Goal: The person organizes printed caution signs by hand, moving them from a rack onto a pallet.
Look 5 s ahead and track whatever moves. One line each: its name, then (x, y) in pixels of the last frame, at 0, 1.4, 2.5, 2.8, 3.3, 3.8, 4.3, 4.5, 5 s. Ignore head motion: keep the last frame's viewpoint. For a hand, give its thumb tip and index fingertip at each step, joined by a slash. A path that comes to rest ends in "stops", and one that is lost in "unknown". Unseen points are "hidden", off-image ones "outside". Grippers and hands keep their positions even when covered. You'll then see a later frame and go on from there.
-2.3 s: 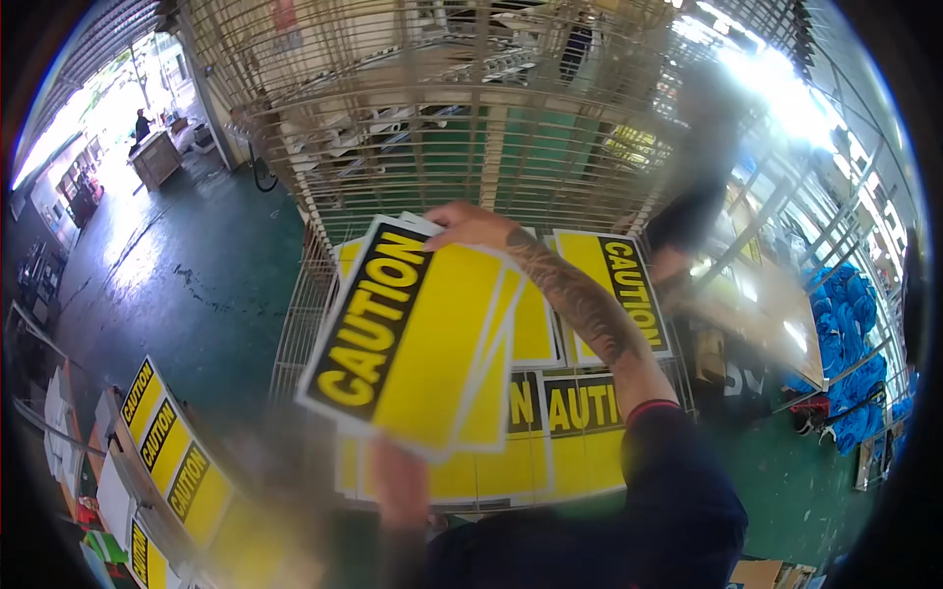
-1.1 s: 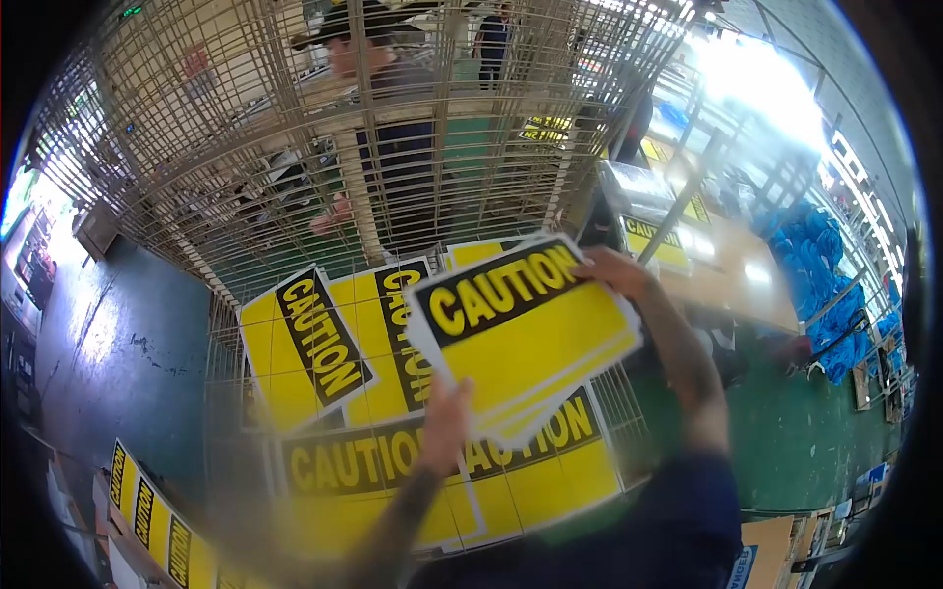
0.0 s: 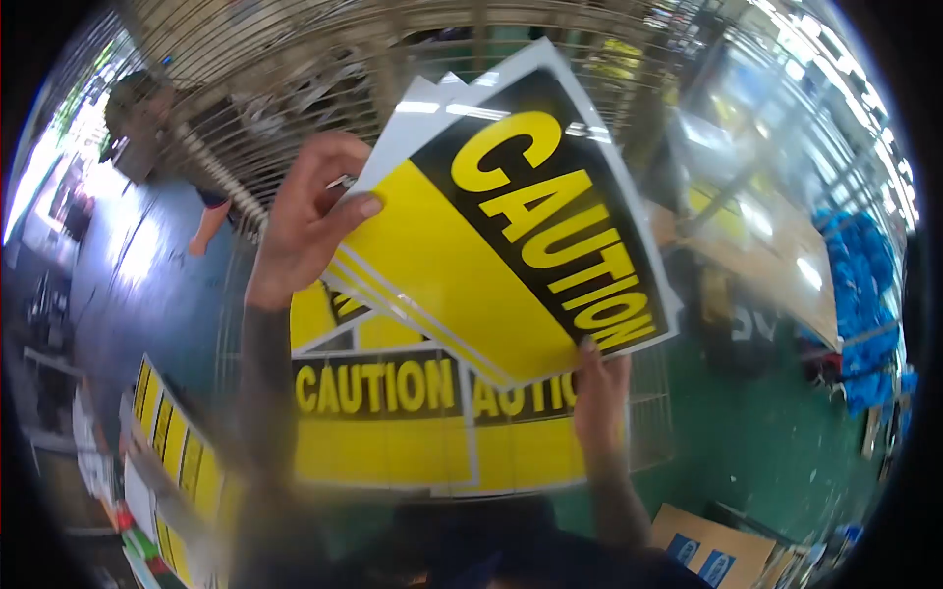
stack of yellow caution signs: (508, 221) outside hidden hidden hidden hidden hidden hidden hidden
stack of yellow caution signs: hidden hidden (326, 494) (350, 458) (345, 430) (297, 279) (297, 281) (287, 297) (405, 283)
left hand: (376, 200)/(368, 148) outside (264, 555)/(260, 543) (318, 441)/(272, 412) (287, 447)/(265, 420) (223, 259)/(215, 241) (280, 291)/(262, 269) (249, 305)/(241, 284) (360, 287)/(346, 261)
right hand: (586, 339)/(593, 324) outside (406, 533)/(422, 525) unknown

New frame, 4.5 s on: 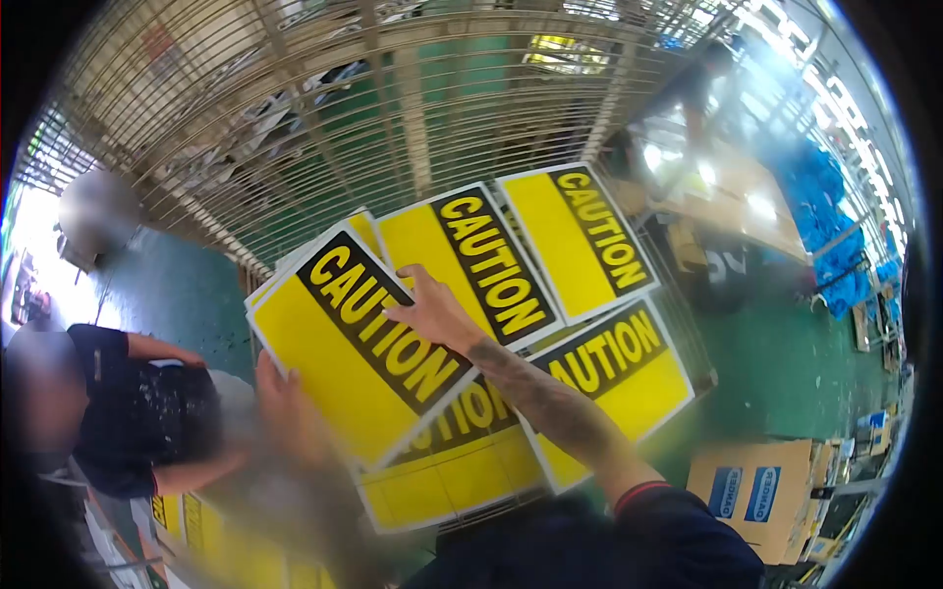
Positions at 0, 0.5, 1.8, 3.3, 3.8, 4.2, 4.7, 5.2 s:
stack of yellow caution signs: (361, 342) (474, 296) (618, 247) (628, 408) (591, 392) outside outside outside
left hand: (300, 365)/(277, 345) (427, 312)/(396, 289) (581, 263)/(542, 248) (566, 444)/(550, 435) (571, 525)/(514, 522) outside outside outside
right hand: (392, 312)/(411, 277) (502, 281)/(531, 258) (662, 206)/(644, 203) (739, 381)/(754, 331) (663, 326)/(656, 315) outside outside outside

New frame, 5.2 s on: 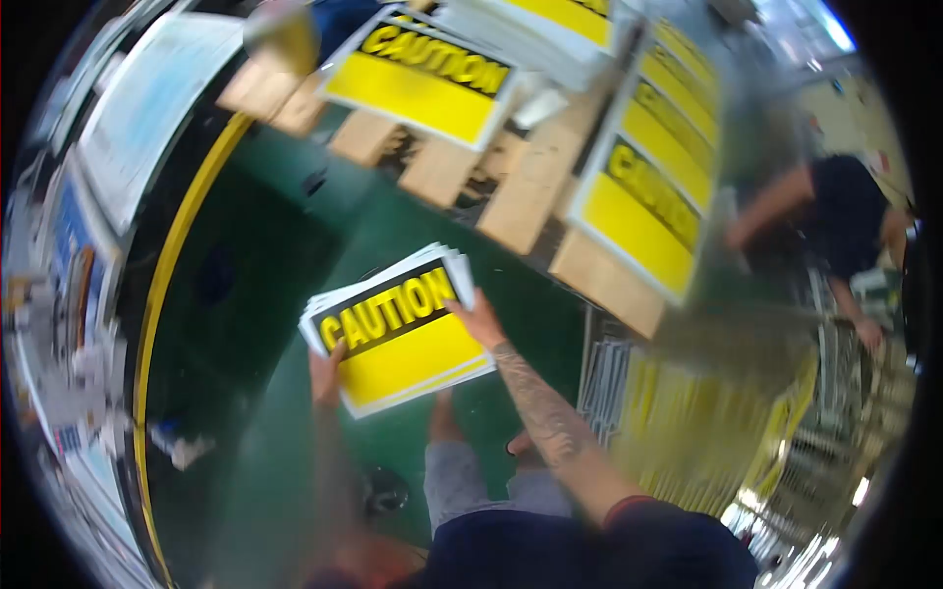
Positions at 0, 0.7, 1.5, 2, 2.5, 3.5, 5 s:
stack of yellow caution signs: hidden (731, 533) (703, 552) (771, 466) (762, 499) (768, 502) (767, 523)
left hand: (344, 343)/(330, 327) (682, 361)/(678, 330) (773, 413)/(794, 387) (796, 399)/(792, 392) (809, 384)/(818, 364) (789, 493)/(786, 491) (777, 497)/(796, 478)
right hand: (445, 302)/(462, 291) (722, 532)/(729, 545) (697, 588)/(699, 580) (759, 503)/(756, 502) (743, 540)/(740, 534) (733, 548)/(730, 541) (737, 558)/(743, 561)

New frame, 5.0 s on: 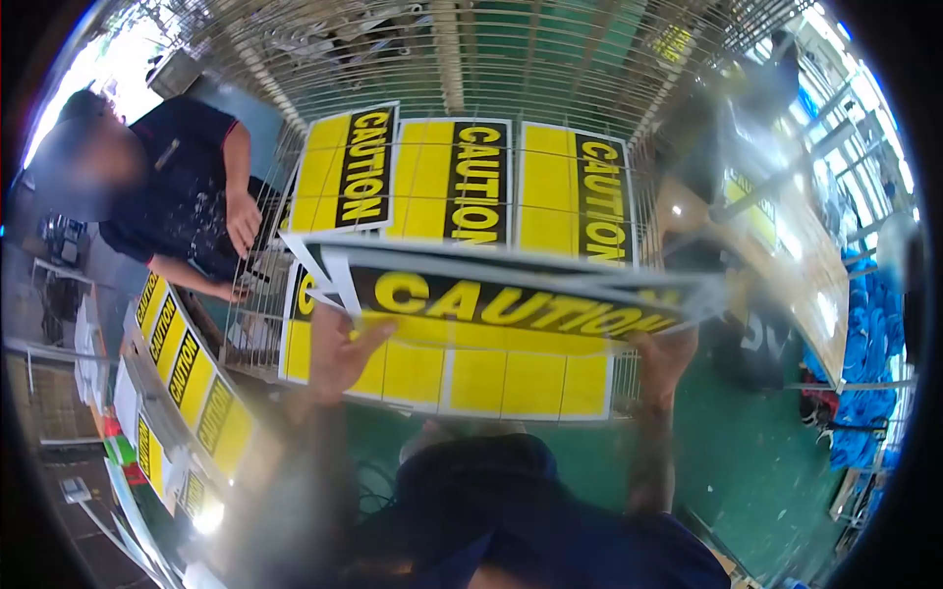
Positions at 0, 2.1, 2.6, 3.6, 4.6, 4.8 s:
stack of yellow caution signs: hidden (522, 362) (527, 350) (435, 347) (573, 224) (561, 225)
yellow caution sign: (346, 169) (346, 169) (346, 169) (347, 172) (321, 194) (315, 207)
left hand: (392, 331)/(360, 270) (240, 493)/(232, 477) (306, 345)/(272, 316) (310, 204)/(302, 188) (266, 222)/(267, 196) (274, 244)/(284, 216)
right hand: (625, 330)/(660, 292) (539, 392)/(594, 373) (568, 374)/(619, 356) (523, 392)/(524, 376) (621, 256)/(659, 247) (602, 246)/(641, 232)

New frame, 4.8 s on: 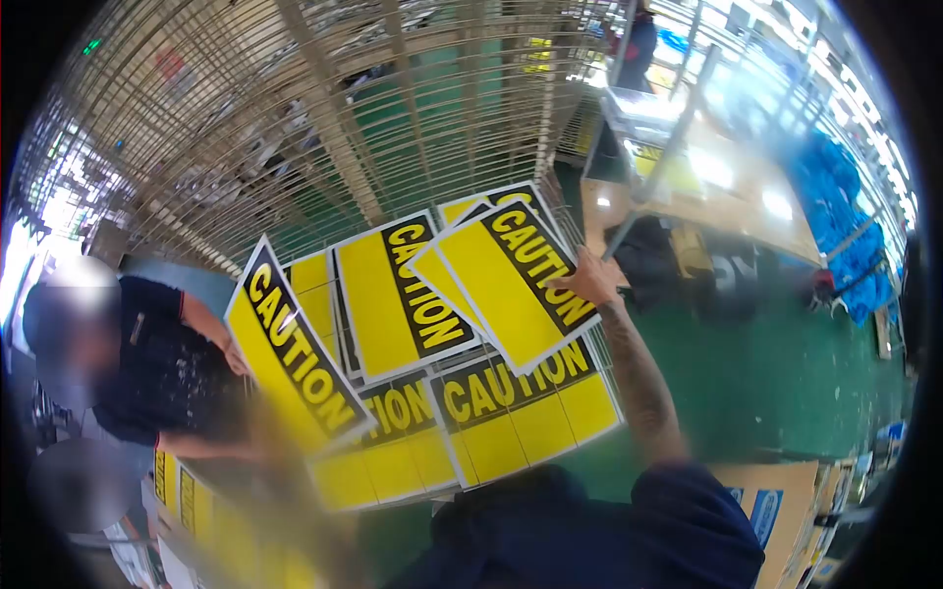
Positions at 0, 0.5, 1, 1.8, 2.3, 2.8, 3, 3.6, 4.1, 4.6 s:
stack of yellow caution signs: (508, 283) (550, 275) (560, 320) (539, 325) (567, 321) (544, 361) (369, 499) outside outside outside
yellow caution sign: (295, 353) (402, 308) (364, 323) hidden hidden hidden hidden hidden hidden hidden
left hand: (274, 399)/(271, 371) (356, 330)/(339, 324) (326, 380)/(322, 362) (489, 377)/(453, 353) (505, 398)/(469, 350) (481, 434)/(450, 417) (412, 565)/(385, 556) outside outside outside
right hand: (550, 283)/(578, 253) (592, 275)/(596, 267) (604, 317)/(594, 309) (595, 348)/(599, 321) (615, 349)/(624, 293) (583, 355)/(590, 324) (443, 466)/(438, 420) outside outside (429, 568)/(418, 561)

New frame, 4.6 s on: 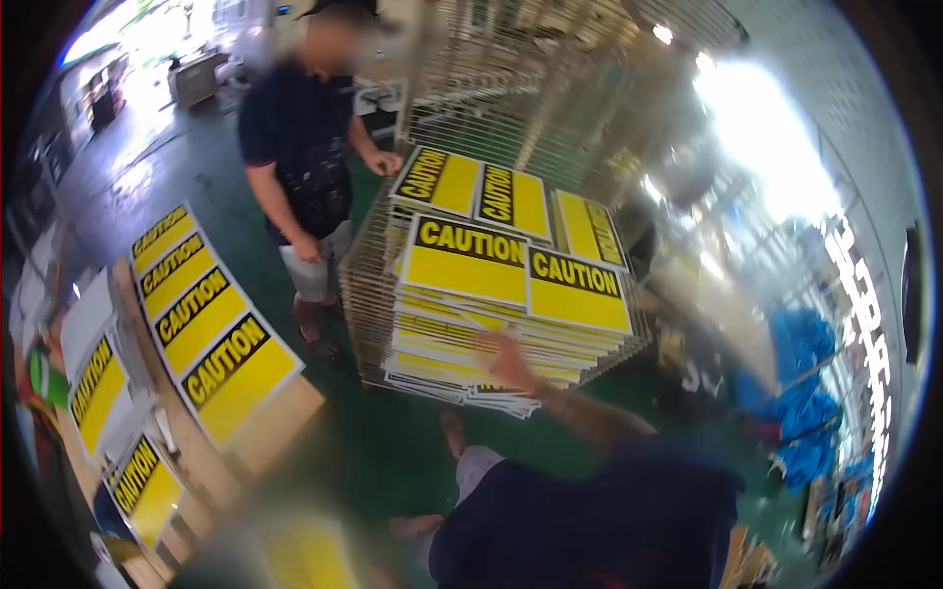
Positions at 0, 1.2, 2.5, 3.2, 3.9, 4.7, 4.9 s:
stack of yellow caution signs: (578, 292) (599, 270) (603, 217) (603, 233) (626, 238) (526, 224) (538, 229)
yellow caution sign: (466, 262) (463, 252) (523, 199) (514, 238) (511, 234) (509, 241) hidden
yellow caution sign: (438, 180) (438, 180) (438, 180) (438, 180) (441, 185) (428, 158) (468, 200)
left hand: (362, 554)/(380, 553) (409, 247)/(407, 233) (499, 212)/(485, 204) (497, 190)/(489, 193) (446, 186)/(436, 170) (415, 144)/(408, 131) (431, 184)/(425, 168)
right hand: (479, 361)/(476, 346) (645, 282)/(646, 277) (617, 257)/(623, 262) (631, 273)/(630, 273) (664, 274)/(660, 273) (524, 207)/(522, 194) (529, 203)/(526, 196)

